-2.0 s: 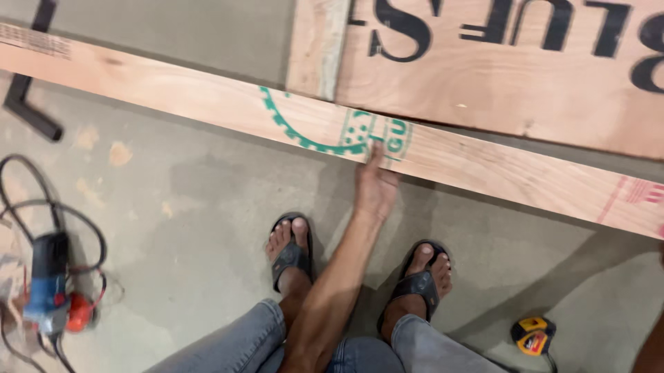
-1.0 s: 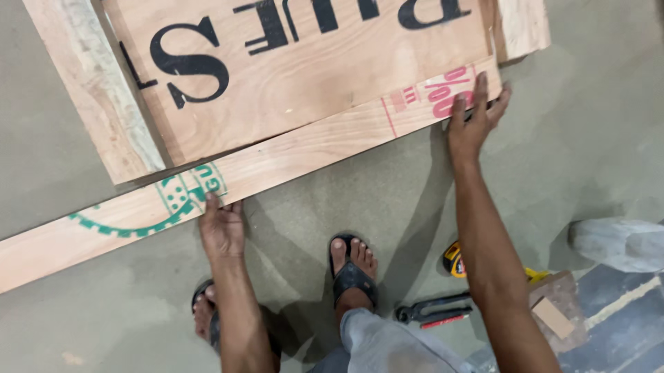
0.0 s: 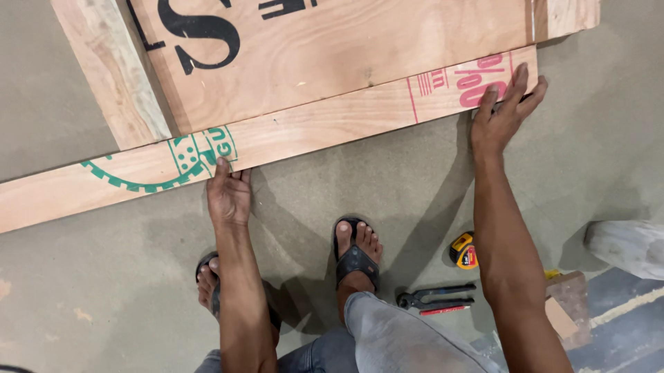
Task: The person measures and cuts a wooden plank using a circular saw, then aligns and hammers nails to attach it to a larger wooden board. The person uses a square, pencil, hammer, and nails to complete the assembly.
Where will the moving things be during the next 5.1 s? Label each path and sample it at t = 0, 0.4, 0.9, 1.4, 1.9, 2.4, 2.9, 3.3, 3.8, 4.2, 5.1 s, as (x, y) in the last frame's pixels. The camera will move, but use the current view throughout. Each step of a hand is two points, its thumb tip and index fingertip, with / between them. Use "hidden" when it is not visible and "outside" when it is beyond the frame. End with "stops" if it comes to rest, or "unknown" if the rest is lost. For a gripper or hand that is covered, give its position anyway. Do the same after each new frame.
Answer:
long plywood plank with green gear stamp: (135, 170) (136, 174) (144, 173) (150, 173) (145, 175) (146, 175) (152, 172) (160, 172) (157, 173) (160, 170) (147, 167)
left hand: (223, 163)/(222, 150) (223, 162)/(221, 149) (226, 161)/(226, 154) (228, 160)/(241, 157) (332, 156)/(326, 103) (330, 152)/(333, 104) (328, 151)/(329, 106) (335, 150)/(333, 105) (281, 164)/(262, 116) (280, 162)/(262, 113) (294, 162)/(291, 113)
right hand: (495, 87)/(525, 67) (494, 86)/(526, 64) (482, 86)/(512, 63) (408, 108)/(438, 76) (408, 108)/(443, 77) stops

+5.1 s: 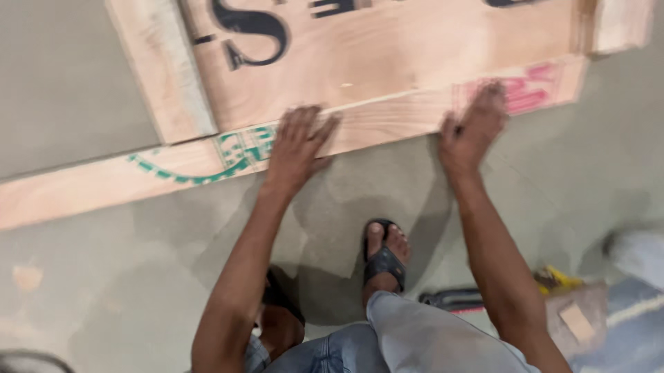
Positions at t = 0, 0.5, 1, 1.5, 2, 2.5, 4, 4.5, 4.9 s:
long plywood plank with green gear stamp: (187, 162) (192, 167) (204, 170) (205, 169) (184, 169) (189, 163) (189, 163) (183, 175) (210, 183)
red pencil: (467, 310) (467, 310) (467, 310) (467, 310) (385, 231) (243, 95) (267, 68) (326, 62) (318, 70)
left hand: (330, 162)/(334, 114) (360, 155)/(368, 109) (362, 157)/(372, 113) (356, 158)/(368, 113) (359, 151)/(362, 108) (357, 148)/(356, 112) (356, 135)/(361, 114) (366, 148)/(373, 125) (360, 182)/(352, 162)
right hand: (448, 111)/(486, 85) (474, 110)/(506, 86) (519, 122)/(536, 105) (493, 286)/(490, 291) (476, 264)/(473, 257) (244, 108)/(233, 96) (240, 69)/(240, 71) (311, 108)/(312, 78) (284, 176)/(293, 159)

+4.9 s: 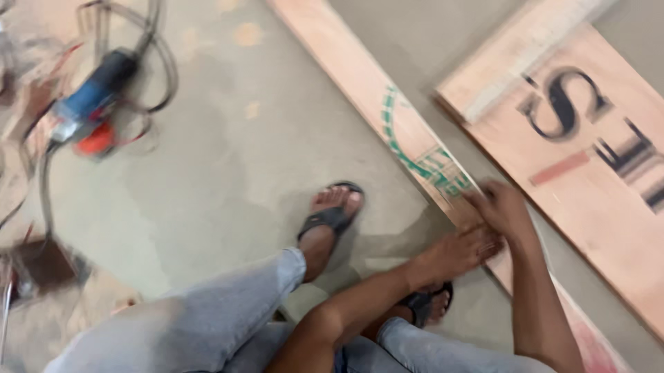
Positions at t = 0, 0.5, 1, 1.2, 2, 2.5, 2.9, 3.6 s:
long plywood plank with green gear stamp: (413, 135) (353, 166) outside outside outside outside outside (7, 101)
blue angle grinder with orange disc: (91, 102) (91, 102) (91, 102) (91, 102) (91, 102) (91, 102) (91, 102) (70, 144)
left hand: (479, 251)/(496, 235) (356, 130)/(371, 146) outside outside (159, 111)/(113, 129) (230, 99)/(187, 127) (272, 128)/(237, 152) (153, 143)/(139, 166)
right hand: (465, 189)/(475, 188) (447, 209)/(456, 214) outside outside (58, 0)/(67, 10) (124, 12)/(141, 24) outside (116, 117)/(83, 122)

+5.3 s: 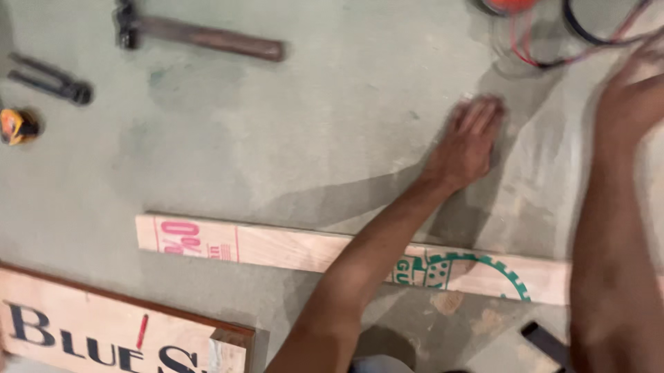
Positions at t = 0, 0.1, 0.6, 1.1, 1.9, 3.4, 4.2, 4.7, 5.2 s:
long plywood plank with green gear stamp: (477, 276) (477, 276) (477, 276) (511, 351) (504, 293) (489, 237) (469, 249) stops
ball-peen hammer with wooden handle: (197, 37) (197, 37) (218, 70) (490, 215) (413, 227) (411, 179) stops
black metal try square: (548, 344) (548, 344) (548, 344) (548, 344) (548, 344) (420, 207) (408, 264) stops
left hand: (486, 145)/(501, 109) (468, 155)/(477, 139) (347, 171)/(349, 144) (377, 276)/(387, 234) (375, 227)/(396, 183) (406, 190)/(404, 161) outside outside (542, 251)/(536, 242)
right hand: (595, 27)/outside (461, 81)/(481, 44) (279, 122)/(280, 94) (464, 284)/(480, 285) (401, 261)/(420, 252) (415, 242)/(427, 242) outside outside outside

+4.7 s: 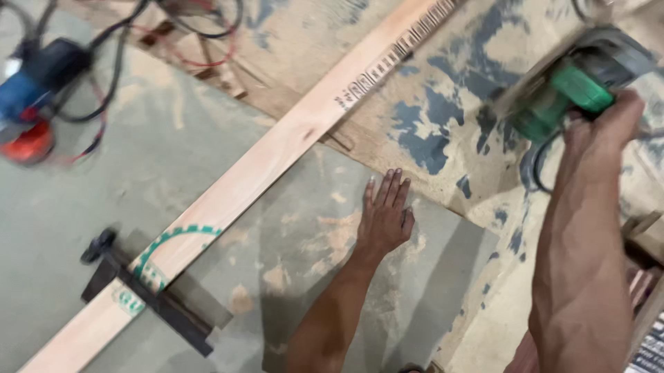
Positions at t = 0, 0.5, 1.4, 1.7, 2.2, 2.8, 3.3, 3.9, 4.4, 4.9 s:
long plywood plank with green gear stamp: (178, 249) (178, 249) (163, 251) (156, 257) (135, 271) (117, 287) (97, 300) (68, 320) (45, 331) (22, 350)
green circular saw: (573, 85) (332, 271) (149, 340) (154, 338) (147, 342) (152, 336) (153, 332) (147, 330) (147, 326) (144, 321)
left hand: (407, 212)/(403, 182) (147, 212)/(148, 209) (113, 282)/(89, 271) (117, 283)/(90, 276) (119, 277)/(91, 274) (120, 276)/(90, 274) (117, 278)/(92, 278) stops
right hand: (619, 92)/(609, 88) (338, 235)/(346, 230) (175, 330)/(184, 318) (183, 334)/(190, 324) (168, 335)/(176, 323) (169, 328)/(176, 318) (168, 326)/(176, 317) (162, 330)/(169, 319) (163, 329)/(171, 322) (158, 321)/(166, 315)

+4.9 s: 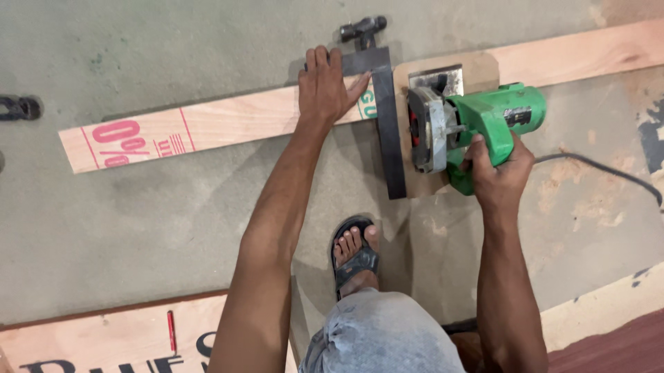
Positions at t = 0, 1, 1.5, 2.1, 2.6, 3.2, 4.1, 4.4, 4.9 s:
long plywood plank with green gear stamp: (415, 70) (363, 90) (652, 80) (652, 80) (652, 80) (652, 80) hidden hidden hidden
short plywood piece with red 0% stamp: hidden hidden (245, 119) (252, 123) (244, 123) (247, 117) outside outside outside
black metal try square: (386, 107) (384, 103) (383, 106) (384, 113) (461, 185) hidden hidden hidden hidden
green circular saw: (467, 126) (460, 51) (553, 99) (568, 173) (571, 181) hidden hidden hidden hidden
left hand: (366, 76)/(335, 61) (365, 80)/(338, 60) (363, 76)/(337, 57) (365, 75)/(337, 51) (455, 163)/(442, 131) (199, 190)/(174, 188) (122, 228)/(103, 235) (116, 244)/(97, 256) (34, 267)/(19, 317)
right hand: (476, 135)/(475, 135) (480, 35)/(474, 41) (623, 139)/(591, 134) (565, 214)/(552, 198) (567, 184)/(596, 169) (287, 137)/(268, 88) outside/(13, 239) outside outside

